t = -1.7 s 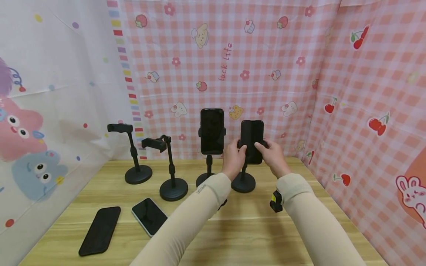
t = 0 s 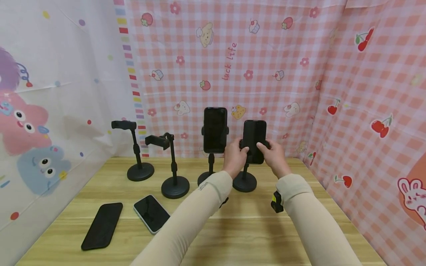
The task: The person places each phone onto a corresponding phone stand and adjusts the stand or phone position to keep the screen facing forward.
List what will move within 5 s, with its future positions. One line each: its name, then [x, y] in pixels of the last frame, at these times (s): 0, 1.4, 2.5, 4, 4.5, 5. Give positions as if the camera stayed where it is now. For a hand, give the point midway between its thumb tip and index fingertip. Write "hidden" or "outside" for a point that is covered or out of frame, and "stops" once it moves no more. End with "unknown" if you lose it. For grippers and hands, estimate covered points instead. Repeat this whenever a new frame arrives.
left hand: [244, 142] [243, 143] [241, 160] [224, 175] [207, 181] [183, 182]
right hand: [256, 140] [255, 141] [254, 150] [252, 165] [247, 170] [237, 175]

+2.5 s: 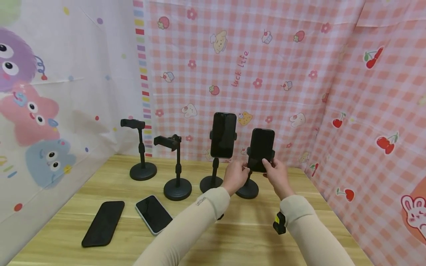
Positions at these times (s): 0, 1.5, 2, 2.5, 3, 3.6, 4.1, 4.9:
left hand: [247, 166] [229, 180] [212, 185] [187, 184] [172, 174] [178, 160] [181, 163] [184, 163]
right hand: [260, 157] [257, 172] [251, 176] [241, 181] [234, 181] [227, 185] [224, 187] [221, 190]

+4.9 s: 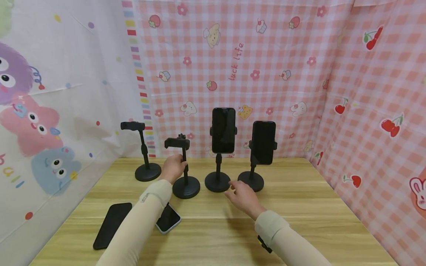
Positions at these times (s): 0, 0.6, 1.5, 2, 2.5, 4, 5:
left hand: [187, 161] [187, 162] [186, 163] [186, 161] [183, 154] [188, 140] [186, 142]
right hand: [225, 186] [223, 186] [219, 188] [219, 188] [219, 188] [223, 200] [221, 200]

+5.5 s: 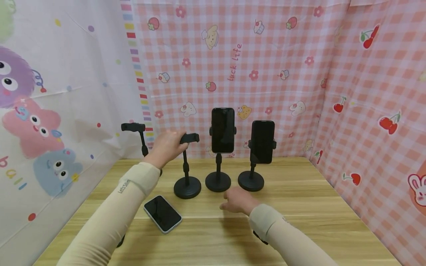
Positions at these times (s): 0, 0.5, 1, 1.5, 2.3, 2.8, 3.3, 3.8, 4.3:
left hand: [186, 141] [187, 141] [188, 140] [189, 136] [181, 142] [173, 152] [161, 176] [156, 180] [152, 183]
right hand: [221, 201] [220, 201] [220, 202] [218, 201] [212, 201] [208, 203] [202, 204] [189, 211] [175, 218]

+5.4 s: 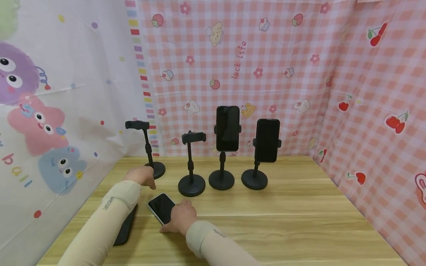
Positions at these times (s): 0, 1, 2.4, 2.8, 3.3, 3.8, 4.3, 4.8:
smartphone in light blue case: [164, 209] [176, 213] [194, 212] [195, 209] [196, 198] [197, 188] [198, 182] [199, 177]
left hand: [154, 181] [159, 183] [161, 181] [161, 182] [163, 179] [168, 174] [170, 166] [172, 161]
right hand: [171, 219] [185, 220] [201, 218] [204, 216] [203, 208] [203, 196] [202, 189] [201, 184]

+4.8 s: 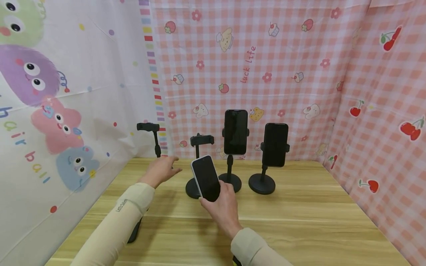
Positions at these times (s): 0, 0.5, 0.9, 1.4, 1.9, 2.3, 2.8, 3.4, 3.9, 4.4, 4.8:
black phone stand with round base: [198, 153] [198, 153] [198, 153] [198, 153] [198, 153] [198, 153] [198, 153] [198, 153] [196, 176] [197, 174] [198, 172]
smartphone in light blue case: [206, 179] [205, 173] [206, 167] [205, 160] [205, 155] [203, 148] [201, 141] stops
left hand: [181, 163] [183, 158] [185, 154] [188, 151] [190, 148] [190, 145] stops
right hand: [208, 186] [207, 181] [207, 176] [206, 169] [204, 164] [203, 158] [201, 150] [200, 150] [200, 150] stops

